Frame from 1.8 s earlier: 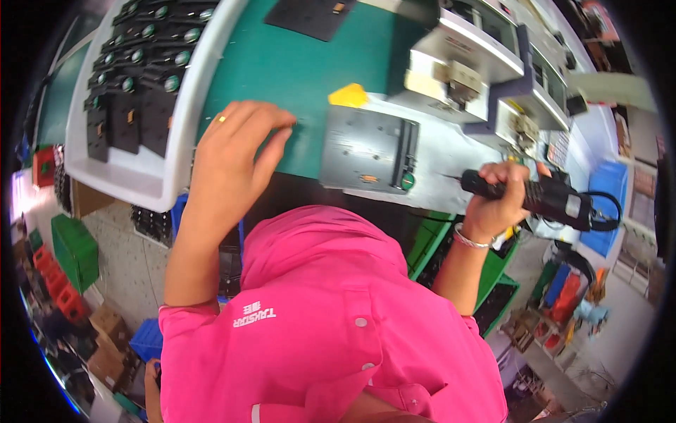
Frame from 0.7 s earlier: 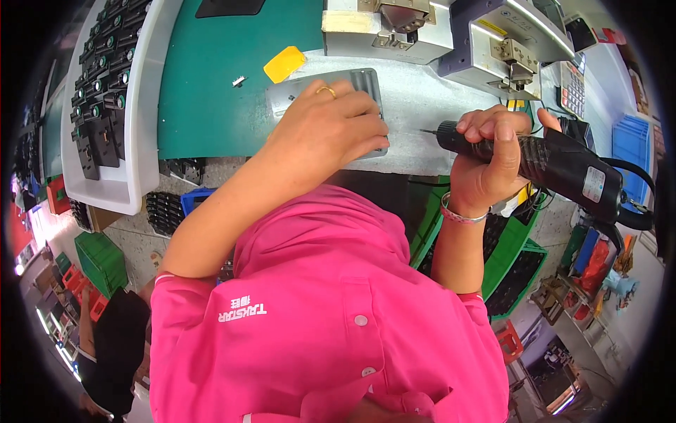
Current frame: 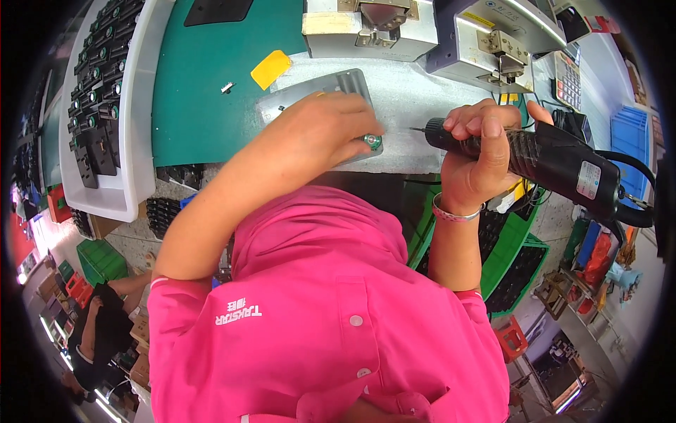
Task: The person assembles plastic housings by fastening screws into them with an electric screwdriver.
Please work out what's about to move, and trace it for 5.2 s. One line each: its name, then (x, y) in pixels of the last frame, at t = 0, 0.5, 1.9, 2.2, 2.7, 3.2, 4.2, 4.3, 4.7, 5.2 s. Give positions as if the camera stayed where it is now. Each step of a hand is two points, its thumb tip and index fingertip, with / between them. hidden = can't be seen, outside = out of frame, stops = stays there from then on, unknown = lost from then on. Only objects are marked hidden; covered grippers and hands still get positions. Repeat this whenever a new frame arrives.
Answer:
black electric screwdriver: (533, 154) (532, 158) (532, 163) (537, 172) (588, 74) (557, 14) (535, 124) (540, 126) (546, 141) (545, 149)
left hand: (369, 150)/(372, 126) (376, 139)/(373, 127) (368, 153)/(374, 129) (350, 153)/(369, 136) (363, 155)/(374, 136) (366, 157)/(375, 138) (365, 150)/(365, 133) (368, 149)/(372, 136) (371, 154)/(380, 136) (365, 146)/(371, 129)
right hand: (494, 118)/(532, 98) (491, 118)/(530, 98) (494, 125)/(533, 106) (505, 140)/(547, 118) unknown

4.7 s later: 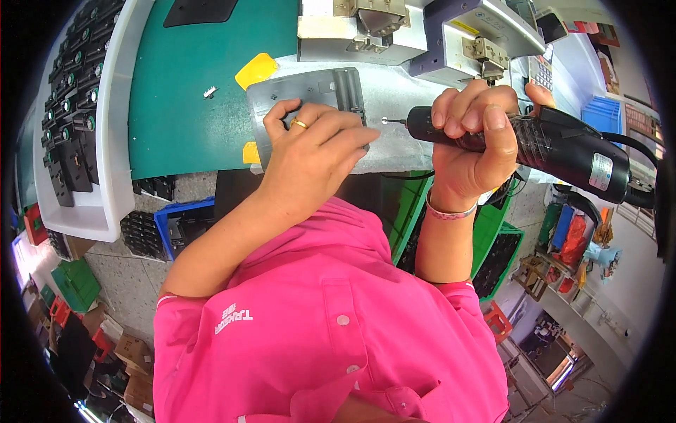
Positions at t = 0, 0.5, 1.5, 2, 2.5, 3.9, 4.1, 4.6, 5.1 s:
black electric screwdriver: (530, 143) (529, 149) (526, 144) (525, 148) (522, 146) (510, 127) (583, 103) (555, 45) (534, 0)
left hand: (357, 157)/(367, 139) (352, 149)/(358, 132) (358, 152)/(358, 137) (346, 152)/(356, 136) (331, 159)/(351, 146) (341, 157)/(355, 146) (345, 152)/(360, 143) (345, 155)/(361, 143) (342, 155)/(356, 141)
right hand: (499, 111)/(538, 76) (498, 117)/(536, 86) (498, 116)/(534, 86) (498, 120)/(534, 90) (493, 121)/(535, 81) (415, 95)/(493, 28) (547, 38)/(592, 28) outside outside

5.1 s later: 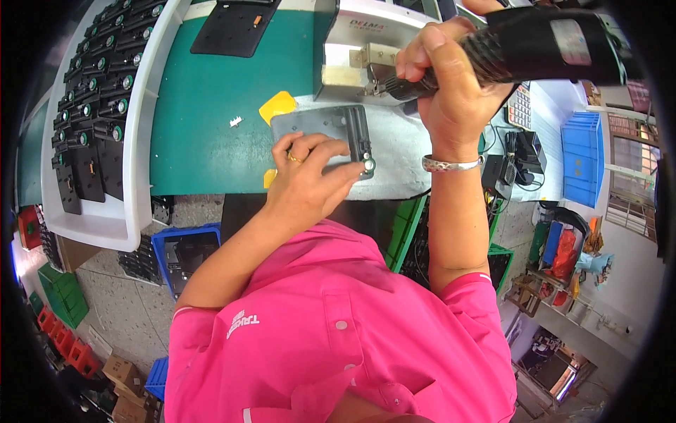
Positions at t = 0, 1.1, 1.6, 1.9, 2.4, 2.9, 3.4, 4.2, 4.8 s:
black electric screwdriver: (502, 53) (476, 183) (480, 194) (540, 187) (560, 189) (563, 159) (559, 134) (469, 168) (449, 156)
left hand: (345, 183)/(358, 171) (346, 184)/(361, 170) (357, 171)/(366, 163) (358, 166)/(367, 164) (348, 181)/(361, 170) (348, 180)/(358, 170) (343, 181)/(360, 171) (316, 188)/(323, 167) (318, 183)/(325, 171)
right hand: (433, 36)/outside (413, 162)/(455, 124) (417, 168)/(458, 144) (530, 168)/(558, 146) (557, 164)/(580, 153) (548, 123)/(571, 118) (530, 100)/(556, 90) (417, 155)/(455, 109) (378, 150)/(414, 104)

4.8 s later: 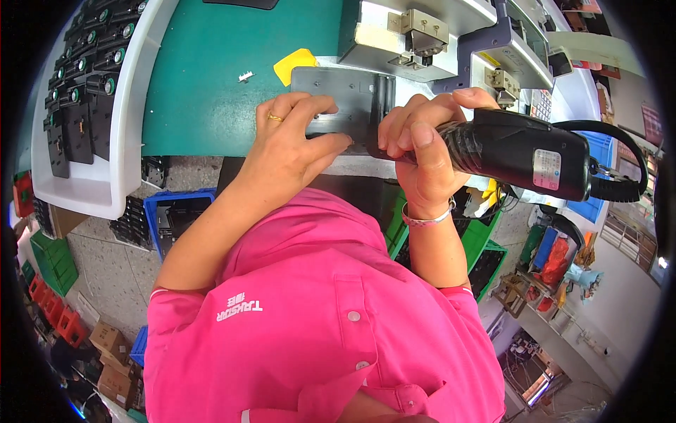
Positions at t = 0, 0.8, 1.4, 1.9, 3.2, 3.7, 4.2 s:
black electric screwdriver: (491, 148) (469, 144) (585, 177) (583, 172) (542, 179) (535, 181) (498, 204)
black plastic housing: (342, 110) (336, 107) (350, 113) (352, 112) (358, 115) (355, 114) (352, 112)
left hand: (331, 155)/(341, 144) (334, 155)/(340, 144) (343, 158)/(348, 147) (340, 157)/(349, 146) (380, 163)/(388, 129) (372, 157)/(373, 145) (349, 167)/(354, 152)
right hand: (415, 128)/(460, 86) (370, 126)/(425, 77) (578, 138)/(600, 145) (574, 132)/(596, 138) (551, 163)/(587, 130) (529, 163)/(573, 125) (421, 165)/(493, 110)

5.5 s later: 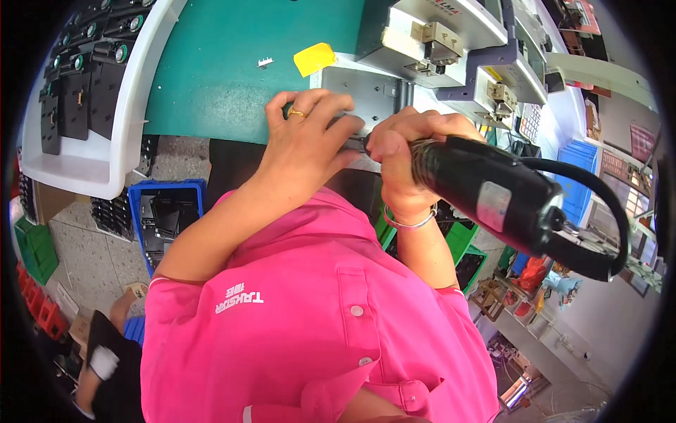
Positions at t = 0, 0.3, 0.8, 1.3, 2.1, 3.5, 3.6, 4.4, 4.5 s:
black electric screwdriver: (465, 182) (532, 195) (519, 195) (517, 191) (518, 193) (532, 201) (528, 194) (519, 190) (517, 183)
black plastic housing: (364, 106) (365, 112) (366, 114) (368, 114) (367, 109) (373, 112) (367, 111) (322, 119) (270, 26)
left hand: (344, 156)/(354, 126) (347, 158)/(360, 101) (352, 167)/(367, 115) (357, 167)/(365, 107) (402, 145)/(404, 141) (361, 152)/(381, 105) (348, 159)/(370, 101) (301, 179)/(299, 79) (254, 98)/(245, 13)
right hand: (380, 133)/(427, 112) (528, 174)/(553, 154) (501, 170)/(527, 150) (493, 165)/(522, 147) (496, 168)/(523, 150) (526, 178)/(546, 160) (524, 175)/(544, 157) (510, 169)/(527, 158) (509, 162)/(525, 151)

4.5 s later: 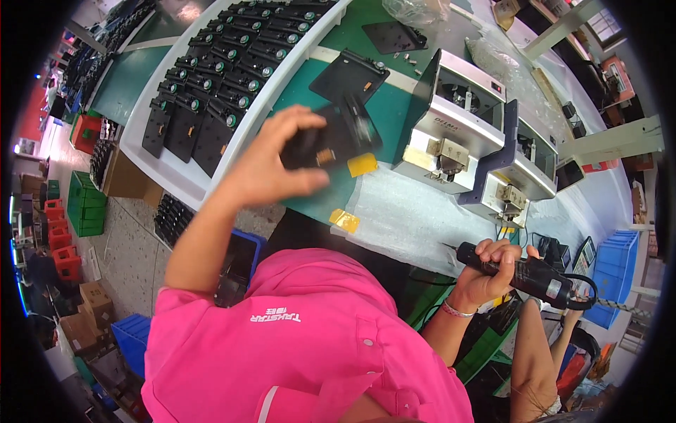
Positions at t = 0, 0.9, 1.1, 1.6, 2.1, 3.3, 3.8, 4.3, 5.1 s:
black electric screwdriver: (520, 273) (508, 279) (509, 278) (508, 273) (508, 280) (508, 271) (504, 269) (510, 276) (524, 297)
black plastic housing: (333, 135) (357, 78) (357, 83) (358, 81) (348, 78) stops
black plastic housing: (213, 139) (213, 139) (213, 139) (213, 139) (213, 139) (223, 140) (213, 140) (228, 137) (394, 218)
left hand: (316, 183)/(318, 123) (395, 68)/(390, 57) (397, 73)/(397, 54) (382, 86)/(361, 44) (333, 164)/(335, 144) (219, 123)/(235, 104) (211, 115)/(227, 95) (222, 110)/(250, 91) (397, 235)/(420, 230)
right hand: (511, 253)/(531, 243) (492, 259)/(515, 247) (493, 256)/(513, 249) (494, 254)/(515, 242) (496, 258)/(517, 248) (491, 253)/(516, 240) (492, 253)/(515, 238) (496, 258)/(521, 242) (515, 281)/(542, 264)

